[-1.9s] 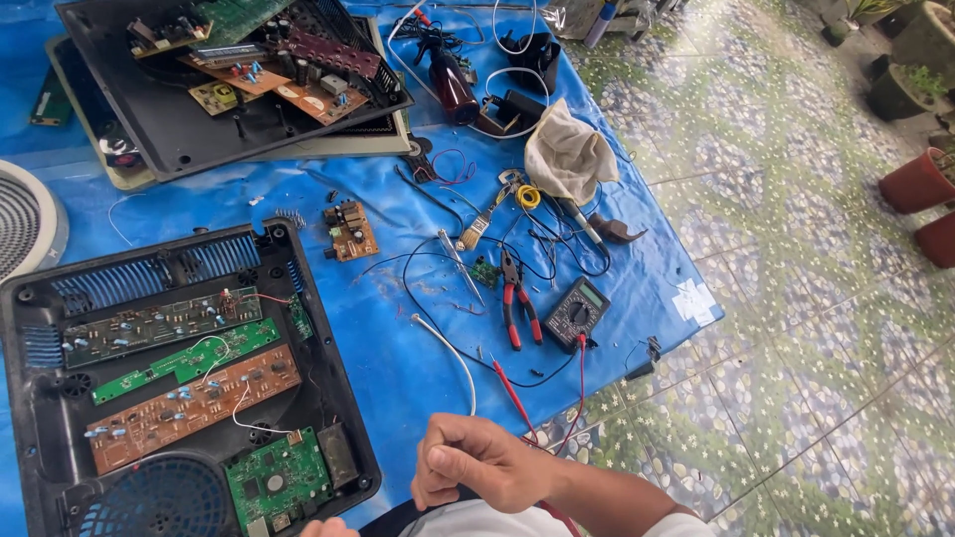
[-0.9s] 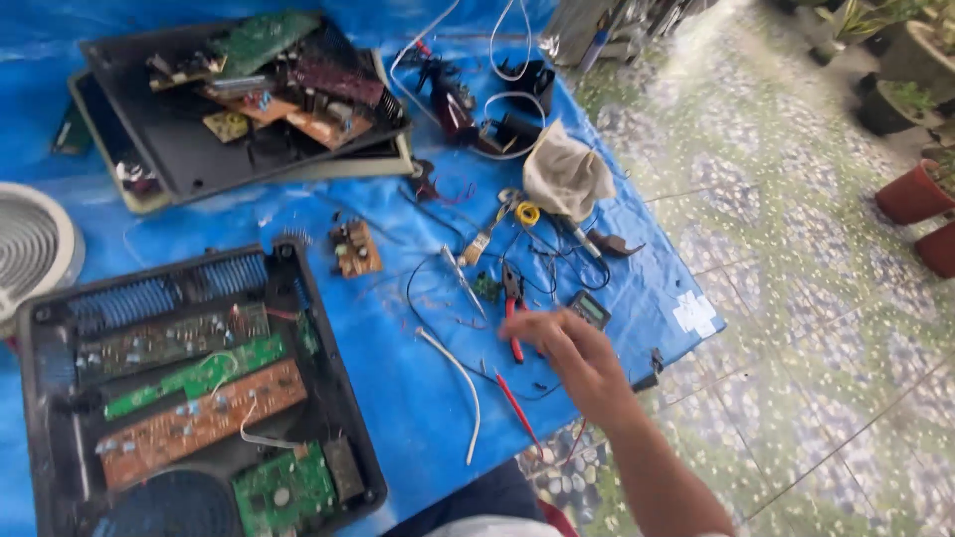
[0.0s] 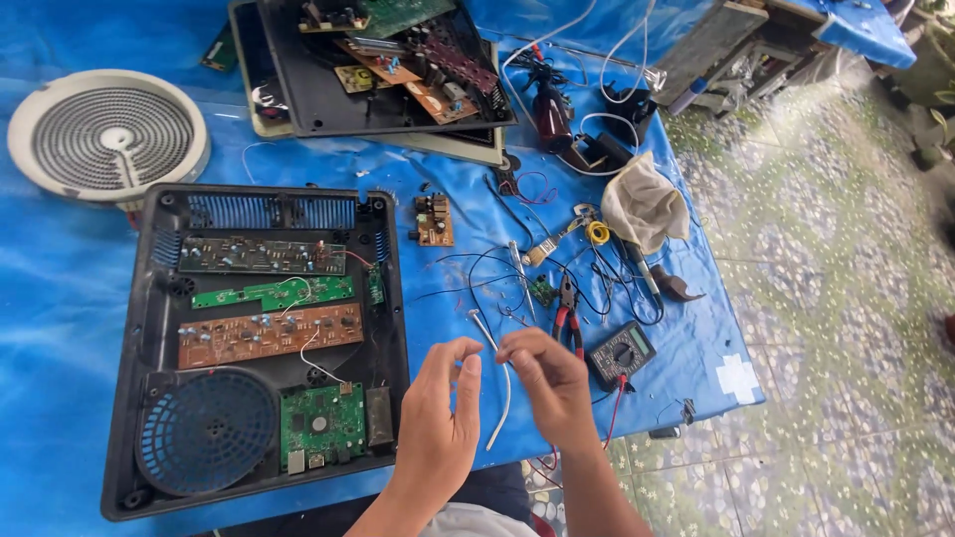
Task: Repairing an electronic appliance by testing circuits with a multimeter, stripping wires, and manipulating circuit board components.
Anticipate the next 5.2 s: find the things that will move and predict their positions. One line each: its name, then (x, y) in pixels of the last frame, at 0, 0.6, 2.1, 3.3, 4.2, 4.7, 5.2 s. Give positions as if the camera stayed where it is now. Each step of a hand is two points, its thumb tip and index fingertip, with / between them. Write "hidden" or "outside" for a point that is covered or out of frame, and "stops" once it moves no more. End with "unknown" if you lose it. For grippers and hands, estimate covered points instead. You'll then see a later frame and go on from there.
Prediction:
short thin black wire: (491, 354) (463, 349) (453, 389) (365, 426) (362, 417) (359, 433) (369, 444)
left hand: (476, 365)/(483, 353) (456, 366)/(467, 368) (449, 401)/(447, 432) (281, 460)/(307, 436) (358, 430)/(360, 449) (373, 445)/(370, 446) (375, 455)/(369, 487)
right hand: (518, 355)/(501, 359) (482, 359)/(471, 346) (486, 360)/(478, 356) (380, 399)/(372, 387) (371, 416)/(359, 411) (360, 443)/(354, 436) (360, 455)/(368, 452)

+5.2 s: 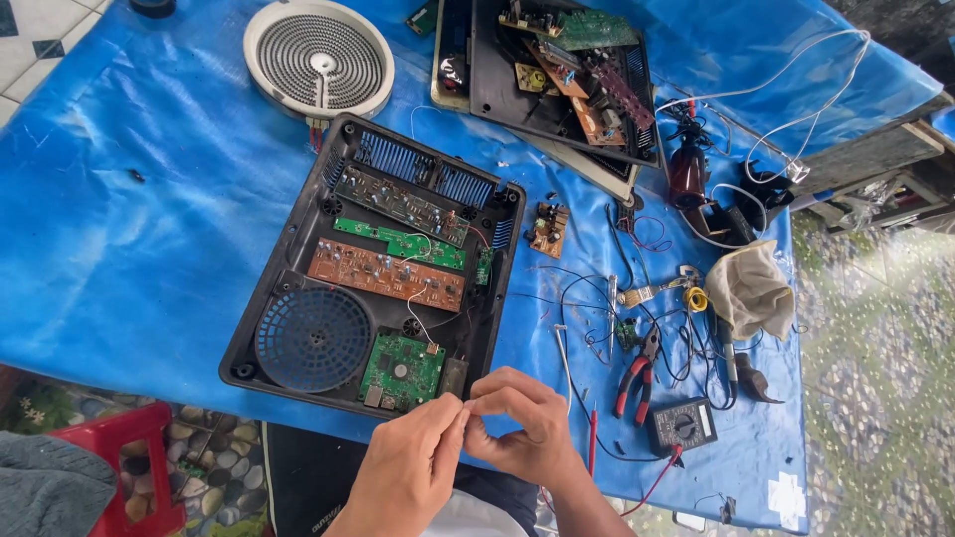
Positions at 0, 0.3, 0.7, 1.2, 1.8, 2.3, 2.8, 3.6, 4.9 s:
short thin black wire: (466, 407) (470, 438) (462, 437) (453, 436) (440, 435) (426, 425) (450, 415) (457, 414) (453, 314)
left hand: (462, 419)/(446, 445) (470, 448)/(438, 474) (471, 472)/(444, 500) (431, 473)/(433, 502) (409, 439)/(406, 475) (429, 441)/(451, 461) (443, 418)/(441, 461) (434, 406)/(453, 451) (266, 393)/(280, 434)
right hand: (462, 413)/(470, 413) (464, 441)/(479, 446) (457, 468)/(477, 465) (642, 355)/(646, 357) (462, 457)/(449, 433) (441, 443)/(430, 431) (474, 412)/(467, 403) (486, 402)/(478, 394) (482, 317)/(479, 296)

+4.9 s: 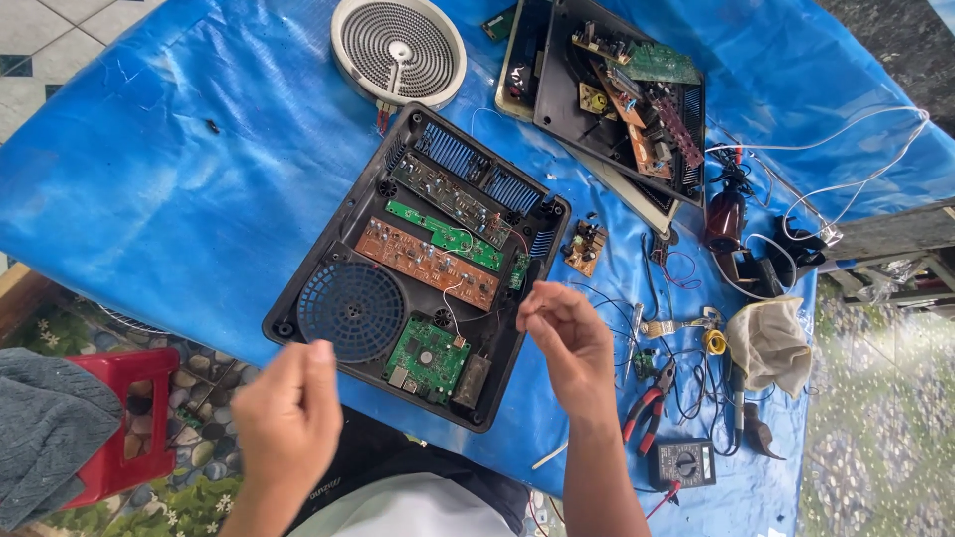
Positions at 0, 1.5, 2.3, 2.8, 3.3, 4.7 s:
short thin black wire: (504, 310) (469, 230) (515, 195) (526, 200) (518, 213) (466, 184)
left hand: (321, 352)/(325, 394) (284, 293)/(287, 309) stops
right hand: (532, 318)/(533, 297) (474, 229)/(473, 224) (517, 185)/(514, 183) (536, 188)/(532, 185) (531, 203)/(528, 201) (470, 179)/(468, 183)

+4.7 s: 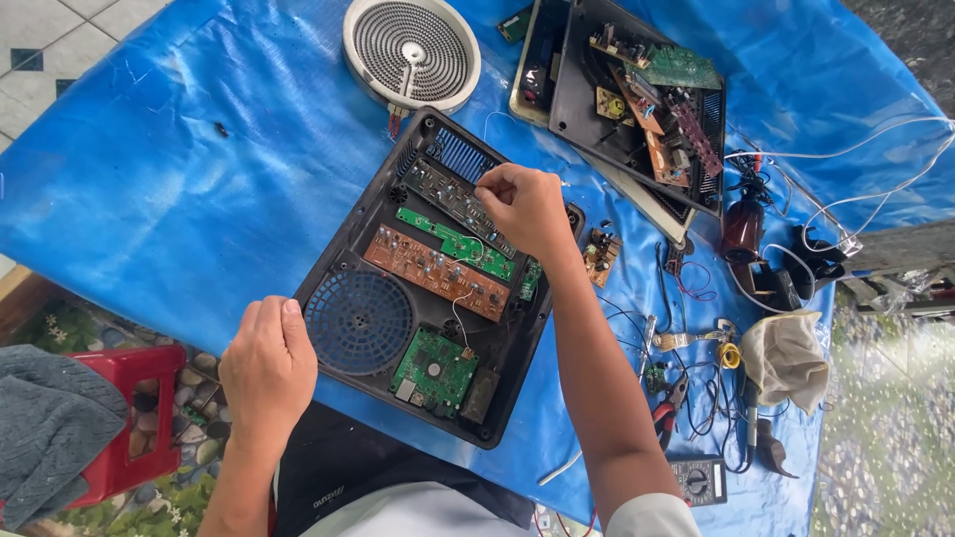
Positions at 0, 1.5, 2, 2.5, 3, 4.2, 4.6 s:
short thin black wire: (476, 195) (469, 209) (437, 199) (424, 197) (435, 195) (443, 189) (451, 191)
right hand: (480, 190)/(479, 194) (477, 205)/(472, 199) (446, 197)/(440, 190) (432, 199)/(428, 187) (444, 195)/(439, 184) (452, 194)/(446, 180) (458, 196)/(454, 180)

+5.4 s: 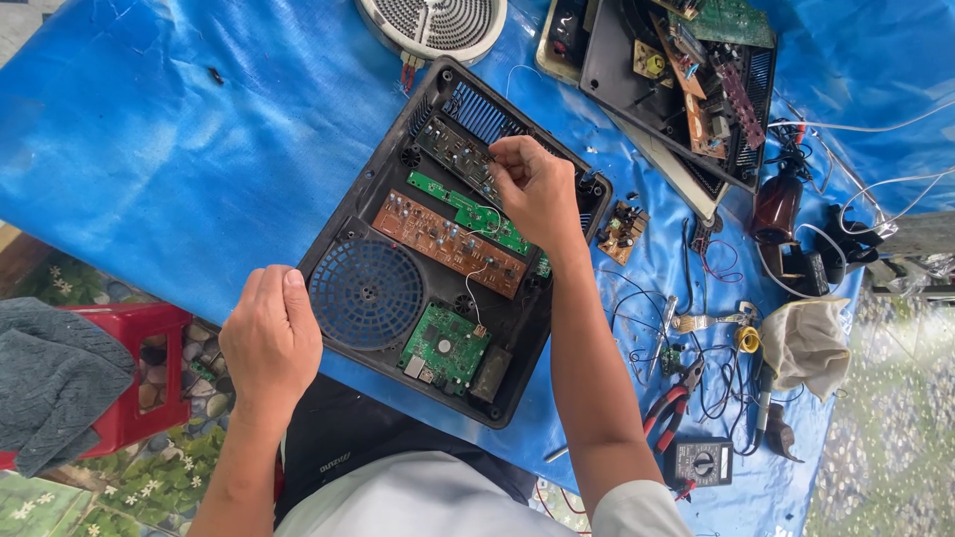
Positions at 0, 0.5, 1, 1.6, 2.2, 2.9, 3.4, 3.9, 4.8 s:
short thin black wire: (489, 163) (496, 176) (485, 197) (529, 180) (542, 206) (527, 221) (513, 224) (531, 202) (532, 203)
right hand: (497, 166)/(493, 148) (505, 184)/(501, 166) (491, 204)/(486, 185) (535, 186)/(534, 167) (550, 212)/(549, 197) (541, 220)/(527, 216) (527, 227)/(515, 228) (546, 203)/(531, 198) (544, 205)/(536, 198)

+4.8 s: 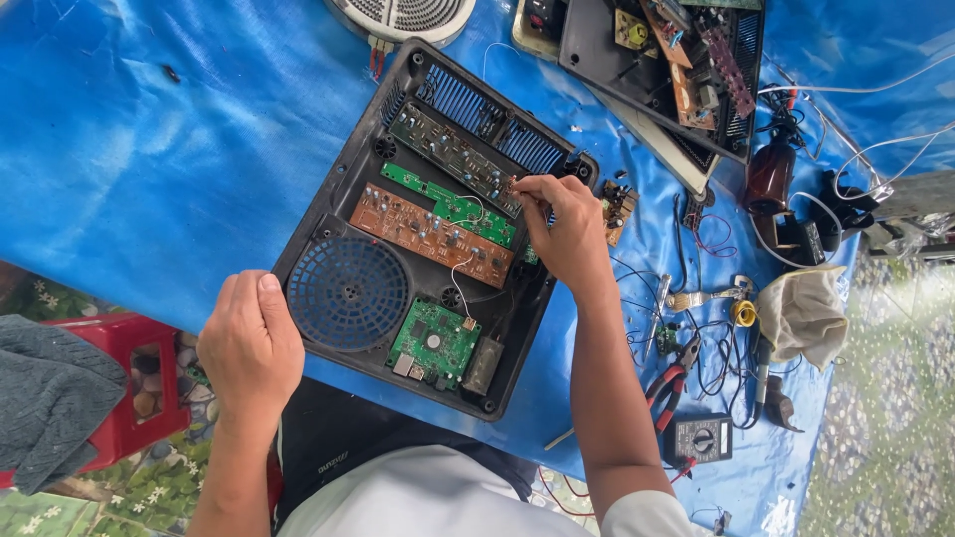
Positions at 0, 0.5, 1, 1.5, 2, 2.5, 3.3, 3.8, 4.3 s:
short thin black wire: (512, 192) (511, 195) (512, 194) (509, 199) (511, 192) (504, 188) (488, 188) (498, 193) hidden
left hand: (260, 281)/(278, 295) (260, 282)/(278, 293) (261, 282)/(277, 293) (259, 282)/(276, 292) (261, 283)/(260, 278) (399, 243)/(396, 227) (466, 252)/(446, 210) stops
right hand: (524, 193)/(516, 187) (521, 196)/(514, 189) (523, 196)/(516, 189) (516, 199)/(512, 194) (517, 189)/(516, 186) (508, 186)/(508, 182) (496, 195)/(493, 181) (504, 195)/(501, 191) (505, 209)/(500, 209)

